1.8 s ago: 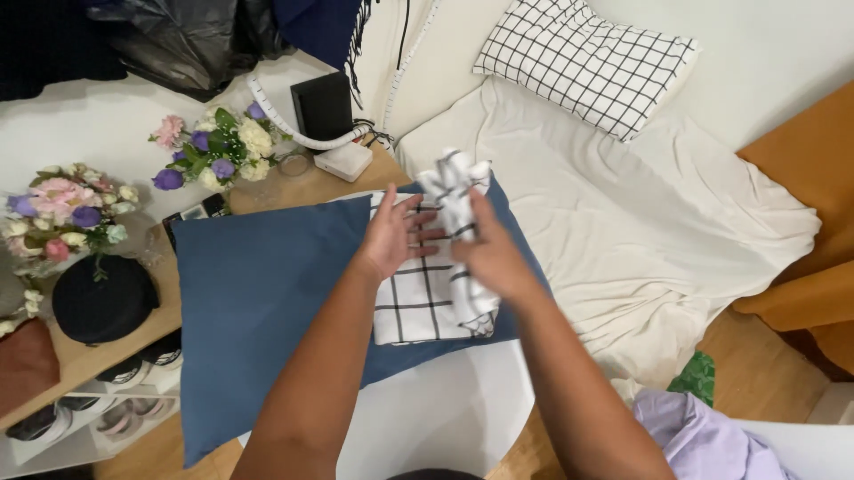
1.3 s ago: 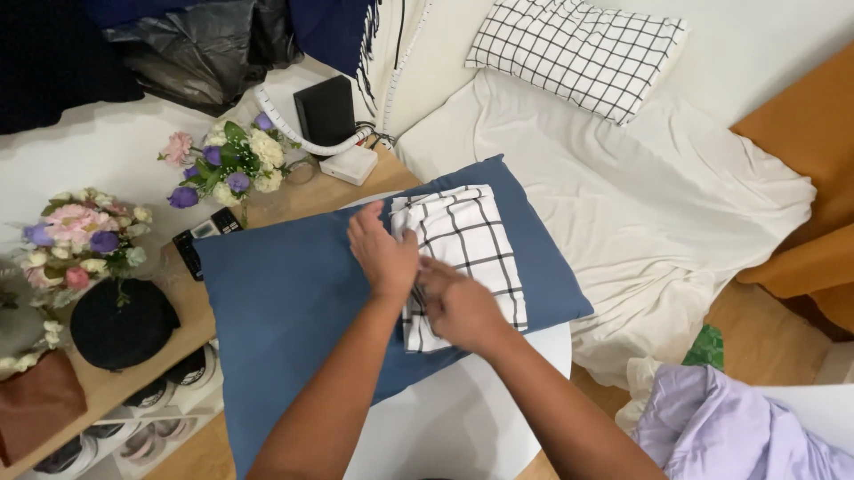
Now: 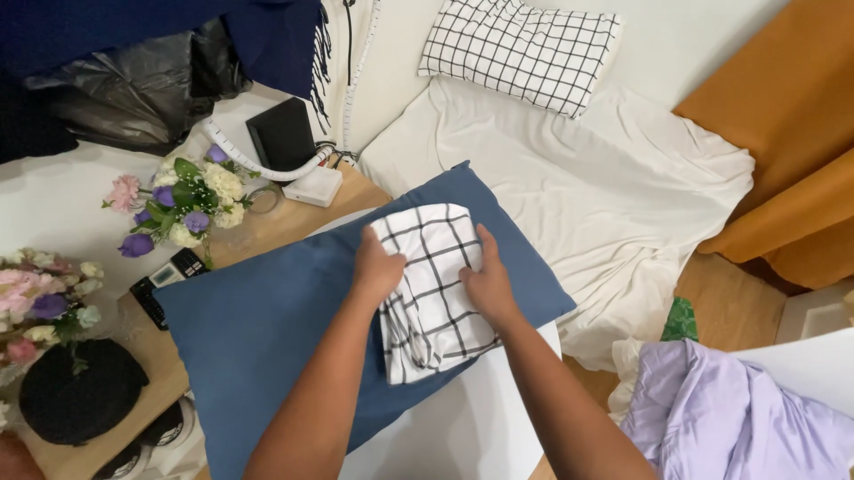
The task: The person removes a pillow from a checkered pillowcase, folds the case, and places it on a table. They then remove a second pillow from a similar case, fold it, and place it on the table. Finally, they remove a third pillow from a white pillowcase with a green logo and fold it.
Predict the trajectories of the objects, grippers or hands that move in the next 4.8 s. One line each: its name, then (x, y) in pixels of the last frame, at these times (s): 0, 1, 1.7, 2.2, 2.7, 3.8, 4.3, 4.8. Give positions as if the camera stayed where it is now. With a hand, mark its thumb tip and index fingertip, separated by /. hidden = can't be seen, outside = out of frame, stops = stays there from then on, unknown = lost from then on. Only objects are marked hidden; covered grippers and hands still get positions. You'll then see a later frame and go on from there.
folded checkered pillowcase: (434, 293) (420, 273) (421, 275) (418, 273) (426, 260) (441, 258) stops
left hand: (401, 254)/(362, 222) (483, 304)/(448, 241) (401, 284)/(366, 261) (442, 257)/(439, 221) (396, 252)/(356, 228) (501, 239)/(472, 192) (664, 220)/(631, 175) (703, 188)/(674, 148)
right hand: (461, 274)/(479, 230) (482, 213)/(483, 207) (486, 214)/(498, 210) (463, 294)/(460, 252) (464, 279)/(463, 230) (509, 254)/(550, 215) (660, 238)/(700, 196) (718, 208)/(749, 166)

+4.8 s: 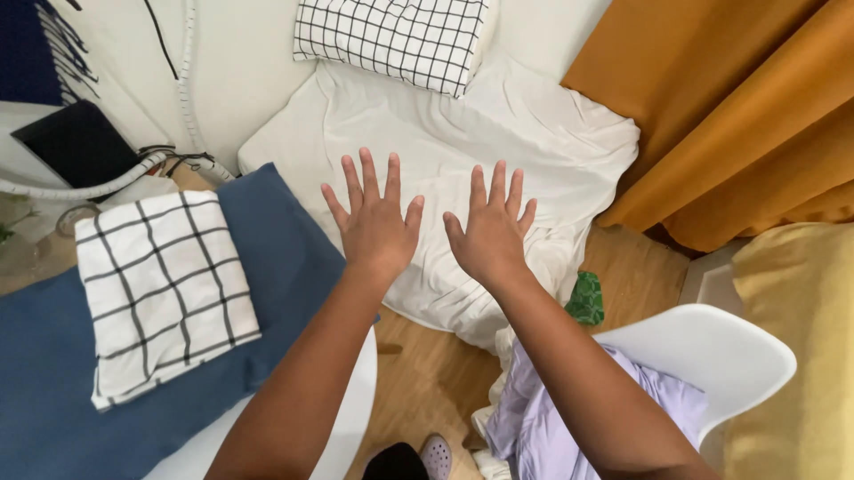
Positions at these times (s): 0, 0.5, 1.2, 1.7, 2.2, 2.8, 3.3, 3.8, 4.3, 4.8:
checkered pillowcase: (392, 40) (392, 40) (392, 40) (392, 40) (392, 40) (392, 40) (392, 40) (394, 28) (389, 10) (400, 56)
white pillow with green logos: hidden (482, 35) (482, 35) (482, 35) (482, 35) (482, 35) (482, 35) (490, 32) (495, 41) (523, 84)
left hand: (420, 201)/(391, 156) (431, 123)/(407, 82) (449, 62)/(429, 12) (446, 55)/outside (427, 52)/outside (418, 59)/(405, 6) (408, 66)/(399, 18) (407, 72)/(397, 25) (433, 72)/(395, 23) (453, 81)/(409, 61)
right hand: (446, 220)/(481, 172) (435, 143)/(470, 101) (448, 72)/(476, 34) (462, 53)/(485, 8) (448, 59)/(468, 16) (437, 61)/(455, 24) (437, 77)/(456, 47) (442, 64)/(454, 67) outside/(452, 9) (447, 12)/(459, 31)

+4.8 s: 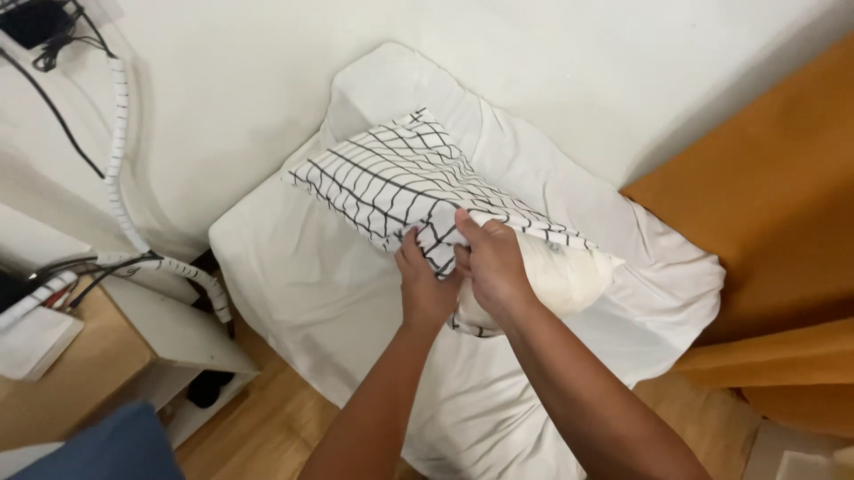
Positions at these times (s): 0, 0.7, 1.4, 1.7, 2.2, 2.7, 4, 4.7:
checkered pillowcase: (407, 187) (386, 383) outside outside outside outside outside outside
white pillow with green logos: (560, 273) (552, 406) outside outside outside outside outside outside
left hand: (466, 267)/(412, 229) (411, 305)/(407, 289) outside/(496, 454) outside outside outside outside outside
right hand: (464, 211)/(477, 239) (406, 392)/(452, 308) outside outside outside outside unknown

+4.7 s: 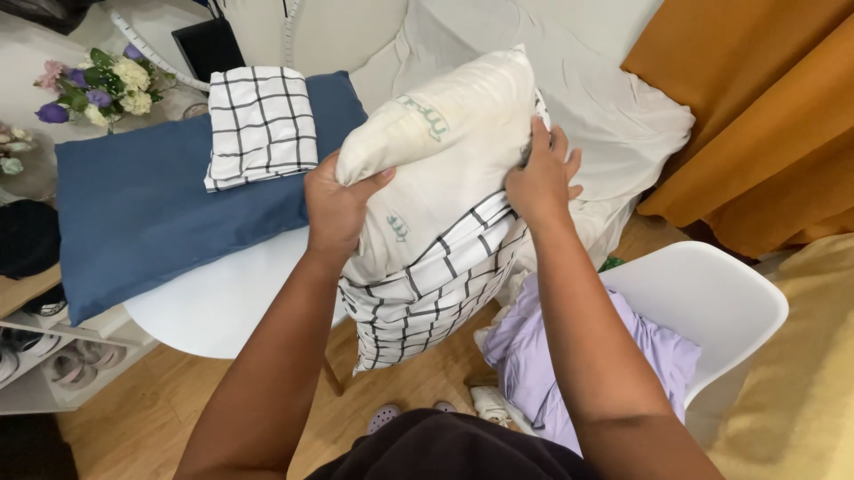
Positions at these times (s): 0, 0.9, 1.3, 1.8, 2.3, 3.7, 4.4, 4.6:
checkered pillowcase: (434, 293) (414, 314) (409, 308) (403, 309) (418, 290) (72, 258) (86, 295) (104, 294)
white pillow with green logos: (440, 173) (423, 186) (430, 183) (447, 195) (451, 157) (387, 84) (367, 132) (392, 134)
left hand: (394, 172)/(382, 145) (341, 169)/(334, 140) (365, 154)/(358, 127) (418, 168)/(409, 150) (413, 269)/(338, 191) (263, 141)/(268, 143) (308, 203)/(296, 156) (306, 210)/(295, 159)
right hand: (516, 177)/(536, 118) (521, 184)/(509, 192) (536, 117)/(546, 94) (418, 186)/(426, 116) (465, 108)/(473, 72) (364, 164)/(421, 113) (353, 187)/(308, 124) (346, 198)/(314, 109)

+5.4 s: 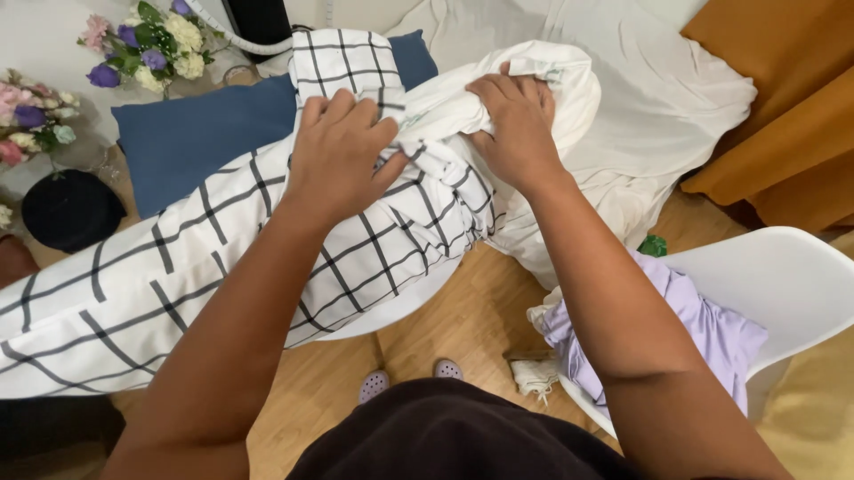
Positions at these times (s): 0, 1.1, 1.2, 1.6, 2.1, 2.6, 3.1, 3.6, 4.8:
checkered pillowcase: (233, 267) (192, 253) (187, 254) (188, 263) (225, 208) (240, 226) (217, 216) (195, 221) (184, 212)
white pillow with green logos: (500, 113) (432, 125) (426, 121) (432, 123) (474, 68) (437, 115) (430, 117) (416, 129) (404, 126)
left hand: (403, 158)/(390, 140) (368, 207)/(289, 152) (369, 228)/(284, 152) (328, 245)/(306, 183) (224, 83)/(236, 70) (279, 149)/(281, 113) (342, 168)/(371, 125) (365, 242)/(369, 252) (312, 195)/(336, 194)
right hand: (470, 138)/(470, 87) (438, 146)/(452, 57) (437, 165)/(438, 103) (437, 196)/(421, 159) (412, 79)/(403, 50) (412, 166)/(402, 121) (420, 186)/(396, 136) (408, 171)/(402, 137) (404, 198)/(393, 162)

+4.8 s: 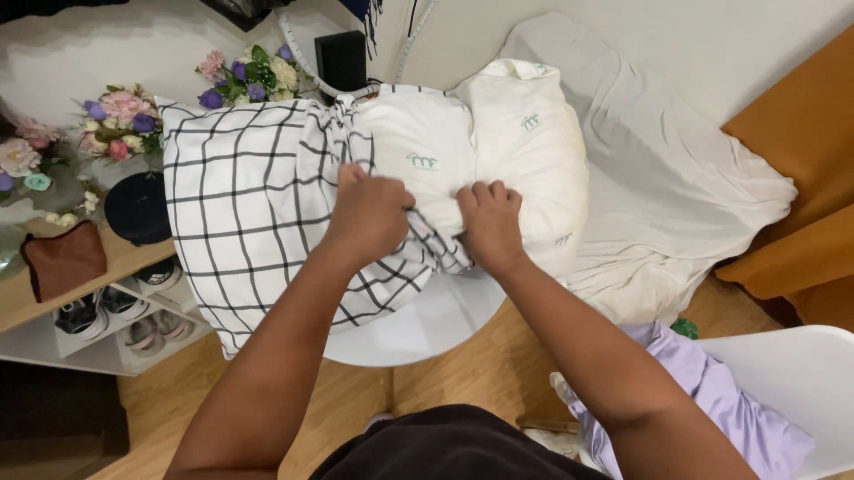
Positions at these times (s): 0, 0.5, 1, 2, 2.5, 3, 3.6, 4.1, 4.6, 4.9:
checkered pillowcase: (280, 213) (274, 183) (283, 210) (239, 213) (255, 228) (253, 243) (276, 209) (295, 212) (295, 221) (306, 250)
white pillow with green logos: (474, 167) (506, 116) (476, 136) (443, 166) (431, 173) (445, 188) (484, 218) (499, 246) (492, 246) (469, 246)
left hand: (389, 215)/(408, 218) (376, 71)/(397, 84) (453, 232)/(447, 192) (344, 187)/(338, 151) (283, 164)/(278, 133) (310, 187)/(304, 150) (352, 193)/(364, 158) (414, 192)/(398, 177) (373, 160)/(376, 158) (311, 155)/(320, 146)
right hand: (463, 230)/(458, 196) (470, 132)/(482, 125) (464, 161)/(444, 134) (460, 200)/(453, 165) (461, 216)/(465, 191) (474, 244)/(477, 210) (404, 212)/(415, 83) (417, 240)/(444, 138) (419, 238)/(444, 154) (438, 219)/(440, 179)

